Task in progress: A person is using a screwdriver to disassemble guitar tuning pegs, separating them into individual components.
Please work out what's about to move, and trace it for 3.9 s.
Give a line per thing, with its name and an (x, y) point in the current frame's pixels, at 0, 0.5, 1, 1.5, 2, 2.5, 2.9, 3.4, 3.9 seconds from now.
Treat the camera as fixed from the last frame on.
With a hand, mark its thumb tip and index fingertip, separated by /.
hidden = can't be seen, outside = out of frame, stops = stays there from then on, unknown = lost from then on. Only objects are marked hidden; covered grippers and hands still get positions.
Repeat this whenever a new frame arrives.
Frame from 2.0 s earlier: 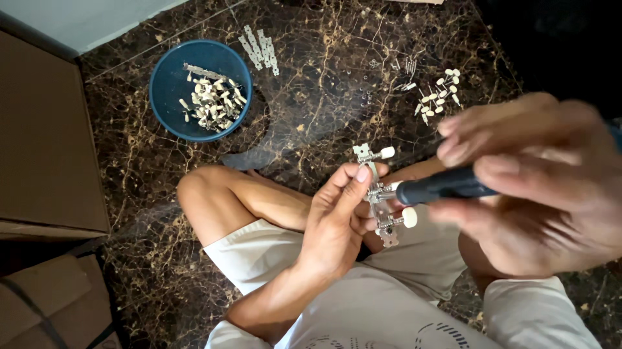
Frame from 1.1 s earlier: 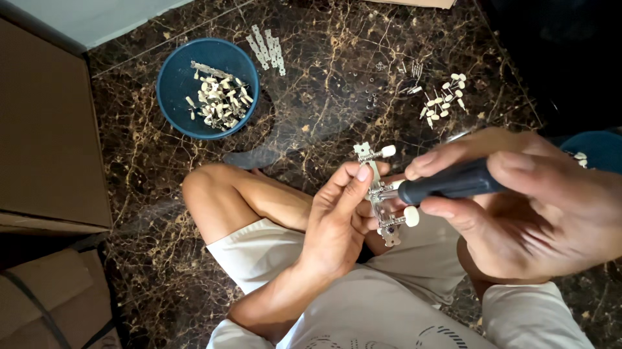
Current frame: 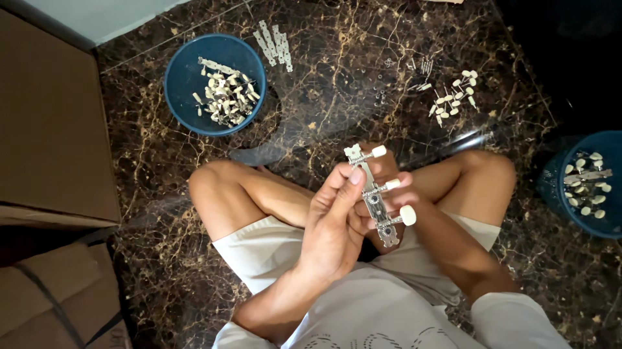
metal tuner mounting plate: (372, 196) (369, 177) (361, 178) (363, 177) (347, 181) (342, 194) (342, 191) (355, 183) (343, 184)
tuning key with cream knob: (374, 153) (361, 146) (354, 156) (358, 156) (333, 152) (333, 164) (334, 160) (353, 153) (343, 156)
tuning key with cream knob: (388, 186) (380, 170) (378, 173) (381, 173) (355, 171) (352, 185) (351, 182) (364, 176) (353, 179)
tuning key with cream knob: (402, 216) (400, 190) (392, 188) (384, 187) (377, 185) (371, 204) (370, 200) (378, 195) (364, 200)
left hand: (364, 172)/(374, 176) (354, 171)/(367, 167) (355, 183)/(366, 167) (358, 183)/(367, 168) (331, 176)/(345, 164) (327, 185)/(341, 174) (326, 181)/(342, 170) (341, 169)/(350, 171) (333, 171)/(347, 165)
right hand: (357, 148)/(358, 141) (393, 206)/(410, 195) (369, 191)/(376, 182) (376, 187)/(383, 184) (456, 117)/(464, 115) (388, 108)/(393, 105) (388, 100)/(392, 95) (362, 145)/(356, 158) (347, 165)/(348, 166)

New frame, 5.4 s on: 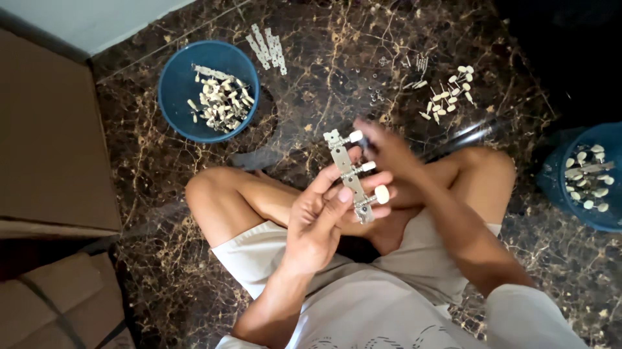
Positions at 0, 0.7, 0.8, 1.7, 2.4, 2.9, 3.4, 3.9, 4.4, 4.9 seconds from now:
black-handled screwdriver: (367, 147) (447, 216) (443, 221) hidden (441, 245) (399, 237) (391, 224) (394, 219) (401, 214) (399, 207)
metal tuner mounting plate: (349, 176) (365, 181) (364, 182) (363, 174) (360, 173) (358, 177) (363, 176) (365, 172) (365, 168) (362, 165)
tuning key with cream knob: (352, 138) (373, 143) (372, 144) (362, 141) (363, 137) (359, 142) (368, 139) (371, 136) (370, 131) (368, 128)
tuning key with cream knob: (363, 168) (384, 177) (383, 178) (378, 167) (376, 166) (373, 170) (379, 169) (383, 166) (382, 161) (381, 159)
tuning key with cream knob: (377, 196) hidden hidden (394, 189) hidden hidden hidden hidden hidden hidden
left hand: (347, 193)/(358, 154) (366, 207)/(372, 158) (365, 208)/(372, 159) (372, 186)/(379, 157) (366, 182)/(375, 155) (365, 185)/(382, 183) (372, 188)/(382, 160) (374, 184)/(385, 157) (373, 180)/(384, 152) (370, 176)/(383, 151)
right hand: (363, 151)/(353, 121) (440, 219)/(451, 186) (432, 225)/(439, 187) (492, 232)/(463, 265) (441, 240)/(449, 244) (435, 233)/(422, 204) (421, 202)/(447, 163) (435, 195)/(452, 154) (461, 192)/(456, 147) (450, 187)/(458, 142)

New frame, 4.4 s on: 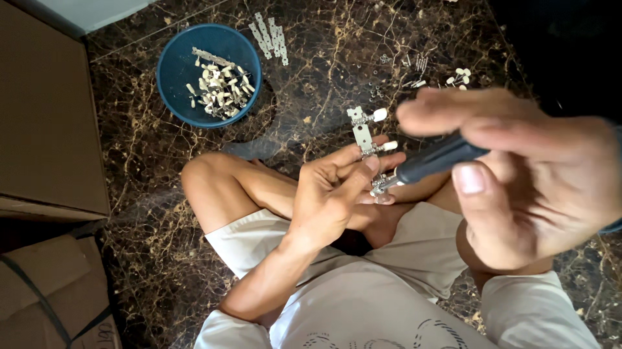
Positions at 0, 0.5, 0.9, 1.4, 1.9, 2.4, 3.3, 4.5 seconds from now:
metal tuner mounting plate: (368, 152) (367, 149) (367, 148) (367, 146) (369, 145) (367, 145) (367, 147) (355, 141)
tuning key with cream knob: (376, 115) (374, 112) (374, 111) (375, 108) (375, 108) (374, 108) (373, 111) (359, 102)
tuning key with cream knob: (386, 146) (385, 144) (385, 143) (386, 140) (387, 140) (385, 139) (384, 142) (371, 132)
tuning key with cream knob: hidden hidden (396, 168) (397, 166) (398, 165) (395, 166) (394, 167) (384, 162)
left hand: (377, 163)/(388, 138) (374, 159)/(387, 136) (376, 157)/(388, 136) (376, 156)/(388, 132) (377, 153)/(391, 137) (375, 152)/(347, 178) (373, 155)/(389, 140) (363, 146)/(374, 124)
right hand: (470, 168)/(472, 118) (458, 165)/(473, 115) (457, 162)/(490, 114) (465, 167)/(494, 115) (443, 168)/(483, 112) (451, 151)/(504, 113) (441, 172)/(475, 123) (355, 149)/(356, 151)

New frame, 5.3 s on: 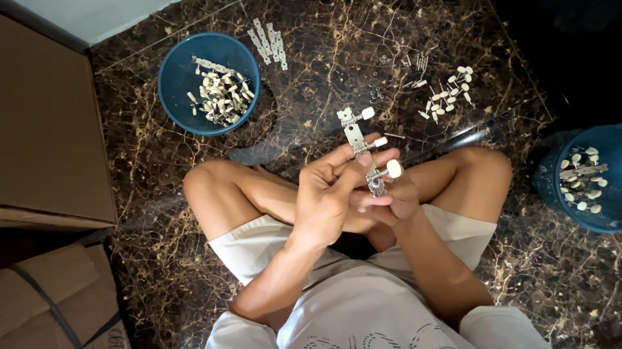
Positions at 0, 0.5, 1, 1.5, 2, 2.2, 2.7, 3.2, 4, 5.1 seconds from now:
metal tuner mounting plate: (361, 150) (359, 148) (355, 144) (342, 149) (338, 146) (341, 147) (334, 155) (306, 160) (326, 174) (338, 168)
tuning key with cream knob: (363, 115) (362, 113) (353, 106) (337, 112) (333, 113) (335, 116) (331, 133) (295, 139) (334, 153) (349, 157)
tuning key with cream knob: (376, 143) (374, 141) (368, 134) (354, 139) (351, 137) (352, 138) (347, 148) (312, 151) (337, 175) (345, 182)
tuning key with cream knob: (390, 170) (388, 167) (385, 160) (372, 162) (370, 158) (372, 157) (360, 161) (328, 162) (340, 195) (333, 194)
left hand: (370, 157)/(378, 136) (368, 155)/(377, 134) (375, 168)/(374, 130) (362, 175)/(356, 134) (361, 172)/(353, 131) (353, 167)/(355, 133) (344, 168)/(351, 155) (312, 170)/(314, 153) (328, 179)/(340, 168) (333, 168)/(340, 172)
right hand: (382, 183)/(373, 141) (374, 185)/(367, 136) (370, 186)/(358, 164) (422, 127)/(421, 125) (410, 132)/(413, 136) (372, 183)/(382, 179) (353, 176)/(353, 177) (385, 120)/(390, 120) (340, 158)/(336, 135) (348, 161)/(339, 163)

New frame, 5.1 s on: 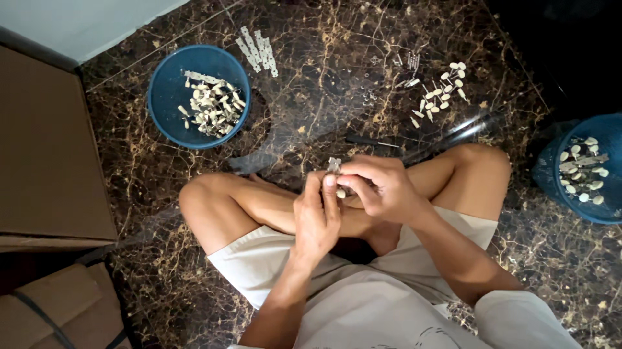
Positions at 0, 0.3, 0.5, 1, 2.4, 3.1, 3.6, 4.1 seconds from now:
metal tuner mounting plate: (332, 179) (319, 179) (318, 183) (329, 171) (327, 163) (347, 146) (357, 163) (346, 165)
tuning key with cream knob: (342, 170) (413, 120) (440, 102) hidden hidden hidden hidden hidden
tuning key with cream knob: (340, 193) (329, 186) (327, 184) (341, 175) (465, 103) hidden hidden hidden
tuning key with cream knob: (329, 204) (327, 204) (331, 203) (344, 192) (351, 184) (367, 173) (358, 197) hidden
left hand: (327, 180)/(335, 183) (317, 178)/(331, 177) (318, 190)/(329, 174) (331, 181)/(339, 163) (342, 193)/(338, 158) (353, 186)/(360, 185) (343, 180)/(348, 205) (329, 181)/(340, 202)
right hand: (341, 174)/(332, 176) (381, 131)/(381, 126) (439, 106)/(439, 103) (397, 112)/(399, 113) (465, 104)/(467, 103) (360, 179)/(354, 172) (358, 205)/(359, 205) (359, 212)/(349, 202)

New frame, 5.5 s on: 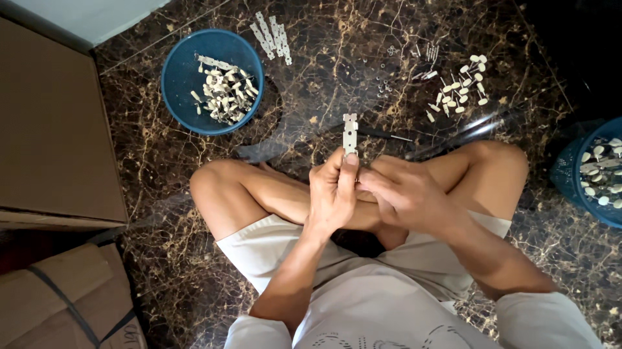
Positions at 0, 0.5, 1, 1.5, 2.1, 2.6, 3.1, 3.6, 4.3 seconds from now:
metal tuner mounting plate: (350, 145) (347, 150) (323, 145) (336, 138) (305, 69) (287, 22) stops
tuning key with cream knob: hidden hidden (457, 96) (473, 97) (481, 99) stops
three-peg guitar tuner assembly: hidden hidden hidden hidden hidden hidden (214, 82) (196, 78) (342, 172)
left hand: (348, 157)/(354, 182) (345, 161)/(347, 182) (324, 151)/(338, 164) (336, 155)/(347, 149) (308, 81)/(311, 88) (327, 70)/(329, 82) (225, 85)/(220, 80) (183, 68)/(181, 69) (319, 149)/(341, 138)
right hand: (375, 185)/(358, 180) (357, 189)/(358, 197) (453, 95)/(455, 93) (471, 98)/(476, 93) (462, 127)/(468, 128) (451, 126)/(458, 125) (451, 125)/(455, 125) (448, 126)/(453, 125) (372, 143)/(372, 128)

